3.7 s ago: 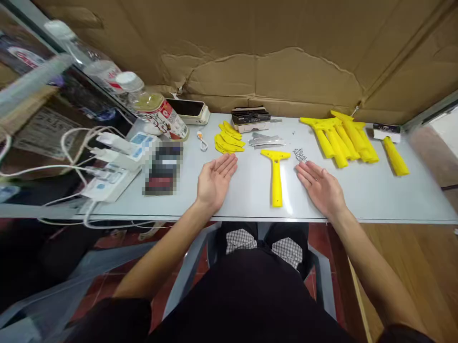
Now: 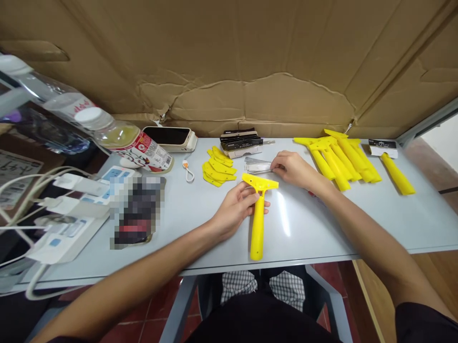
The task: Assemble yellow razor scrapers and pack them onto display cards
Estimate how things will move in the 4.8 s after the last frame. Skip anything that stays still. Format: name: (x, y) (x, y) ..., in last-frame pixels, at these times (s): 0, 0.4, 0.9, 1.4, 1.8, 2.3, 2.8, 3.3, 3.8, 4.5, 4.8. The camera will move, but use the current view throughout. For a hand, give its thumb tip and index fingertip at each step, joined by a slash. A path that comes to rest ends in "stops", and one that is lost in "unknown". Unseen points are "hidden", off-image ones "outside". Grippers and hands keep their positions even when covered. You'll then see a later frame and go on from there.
yellow scraper handle: (259, 212) (258, 213) (257, 215) (257, 217) (258, 218) (259, 221) (262, 221) (271, 219) (271, 218) stops
steel razor blade: (259, 166) (274, 160) (266, 172) (262, 179) (262, 177) (260, 181) stops
left hand: (263, 193)/(262, 186) (265, 194)/(262, 184) (266, 196)/(263, 184) (266, 197)/(261, 182) (267, 198)/(263, 183) (266, 199)/(263, 185) (249, 180)/(255, 185) stops
right hand: (277, 168)/(271, 172) (282, 178)/(285, 171) (276, 188)/(278, 180) (271, 186)/(272, 184) (269, 184)/(272, 183) (268, 188)/(270, 186) (267, 184)/(267, 181) (272, 182)/(272, 176) stops

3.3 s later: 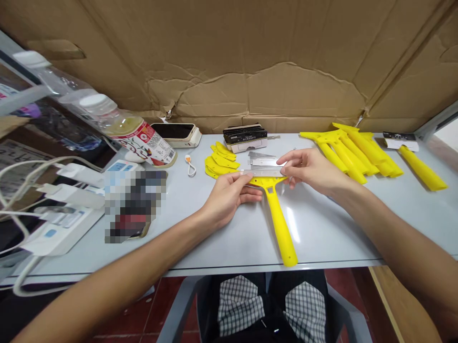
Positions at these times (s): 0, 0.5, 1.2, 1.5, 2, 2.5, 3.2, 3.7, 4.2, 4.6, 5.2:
yellow scraper handle: (277, 214) (276, 214) (274, 215) (273, 216) (270, 213) (269, 217) (274, 215) (279, 203) (281, 199) stops
steel razor blade: (266, 173) (266, 174) (264, 174) (266, 176) (265, 172) (264, 174) (266, 173) (269, 164) (270, 161) stops
left hand: (254, 173)/(260, 177) (256, 176)/(261, 178) (254, 177)/(257, 179) (253, 174)/(259, 177) (252, 170)/(257, 174) (253, 173)/(255, 179) (255, 175)/(257, 178) (225, 150)/(222, 147) (217, 157)/(224, 152) (229, 157)/(221, 136) (222, 158)/(221, 157)
right hand: (277, 174)/(277, 167) (277, 176)/(278, 171) (276, 174)/(276, 170) (278, 177)/(277, 168) (277, 174)/(278, 170) (276, 180)/(280, 167) (275, 176)/(278, 170) (283, 168)/(283, 159) (284, 166)/(287, 156) (285, 167)/(286, 157) (289, 164)/(288, 156)

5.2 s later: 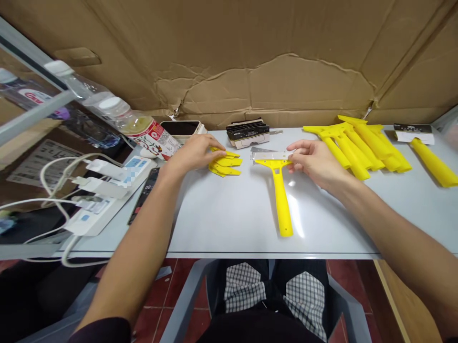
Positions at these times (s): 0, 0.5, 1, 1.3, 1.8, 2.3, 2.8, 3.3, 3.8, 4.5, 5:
yellow scraper handle: (281, 191) (282, 191) (281, 193) (280, 194) (281, 192) (280, 193) (278, 195) (275, 197) (276, 197) (270, 196) (268, 195)
yellow clamp plate: (223, 152) (268, 158) (266, 160) (265, 158) (268, 158) (271, 160) (273, 160) (272, 160) (272, 161) (271, 164) (269, 164)
left hand: (226, 153)/(225, 152) (269, 155)/(264, 157) (267, 163)/(266, 160) (263, 156)/(257, 151) (259, 154)/(257, 157) (259, 153)/(252, 158) (263, 161)/(252, 156) (263, 161)/(259, 157) (265, 163)/(262, 159) (262, 155)/(255, 150) (262, 157)/(257, 149)
right hand: (289, 159)/(288, 151) (288, 159)/(288, 150) (288, 160)/(287, 152) (287, 161)/(286, 152) (287, 160)/(288, 151) (288, 160)/(287, 150) (282, 160)/(286, 155) (281, 162)/(282, 157) (278, 150)/(286, 161) (278, 166)/(285, 156) (281, 165)/(278, 160)

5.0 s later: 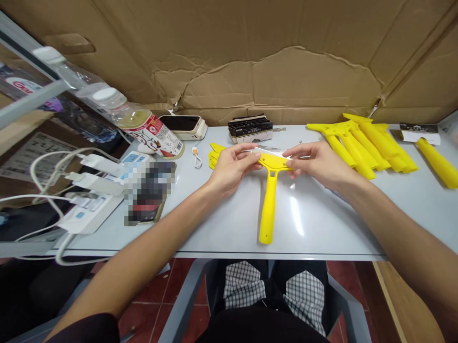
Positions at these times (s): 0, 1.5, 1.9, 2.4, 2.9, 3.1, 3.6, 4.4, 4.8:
steel razor blade: (270, 152) (272, 155) (272, 154) (273, 158) (275, 158) (275, 159) (273, 159) (274, 161) (275, 162)
left hand: (266, 155)/(260, 147) (271, 159)/(267, 159) (267, 156)/(268, 158) (268, 162)/(267, 166) (263, 162)/(267, 166) stops
right hand: (285, 163)/(282, 158) (278, 164)/(282, 159) (278, 166)/(284, 158) (280, 166)/(286, 157) (282, 168)/(287, 159) (280, 167)/(286, 160) (329, 159)/(319, 159) (326, 168)/(320, 170) (325, 170)/(322, 173)

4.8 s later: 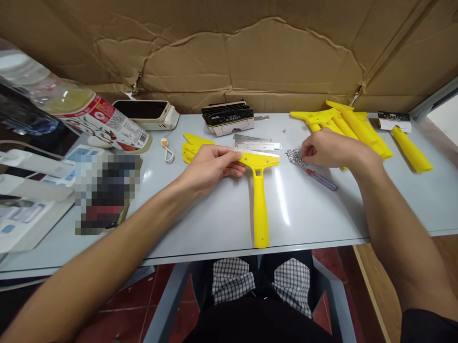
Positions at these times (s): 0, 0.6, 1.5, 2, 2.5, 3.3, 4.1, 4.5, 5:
yellow scraper handle: (260, 194) (271, 204) (269, 204) (269, 203) (269, 204) (269, 205) (268, 205) (266, 196) (258, 191)
steel razor blade: (258, 153) (253, 160) (252, 161) (252, 160) (252, 160) (252, 161) (251, 161) (258, 152) (256, 147)
yellow clamp plate: (258, 161) (264, 169) (263, 170) (262, 170) (262, 170) (263, 171) (262, 171) (261, 162) (257, 156)
left hand: (242, 155)/(246, 160) (256, 164)/(257, 172) (255, 163)/(258, 171) (255, 162)/(257, 171) (255, 163)/(256, 172) (255, 162)/(257, 171) (256, 163)/(257, 171) (250, 155)/(252, 163) (245, 148)/(241, 147)
right hand: (309, 160)/(306, 164) (261, 169)/(260, 173) (277, 168)/(255, 172) (278, 167)/(253, 170) (277, 169)/(253, 170) (277, 168)/(258, 171) (277, 169)/(255, 172) (271, 159)/(262, 150) (263, 158)/(264, 144)

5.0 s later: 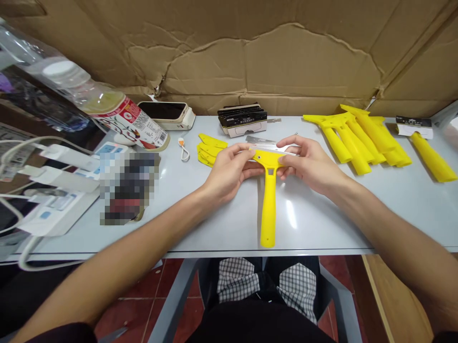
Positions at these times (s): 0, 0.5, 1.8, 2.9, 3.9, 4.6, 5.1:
yellow scraper handle: (270, 192) (261, 182) (248, 179) (252, 179) stops
steel razor blade: (270, 150) (273, 143) (279, 135) (272, 139) (267, 140) stops
yellow clamp plate: (270, 158) (271, 152) (275, 144) (268, 149) stops
small metal screw: (259, 156) hidden hidden (257, 146) stops
left hand: (259, 150)/(255, 149) (273, 179)/(267, 150) (264, 174)/(261, 172) (264, 178)/(257, 166) (269, 160)/(260, 164) (266, 153)/(262, 162) (267, 155)/(265, 163)
right hand: (277, 161)/(278, 147) (279, 157)/(283, 144) (316, 147)/(305, 148) (315, 148)/(307, 146) (292, 156)/(285, 152) stops

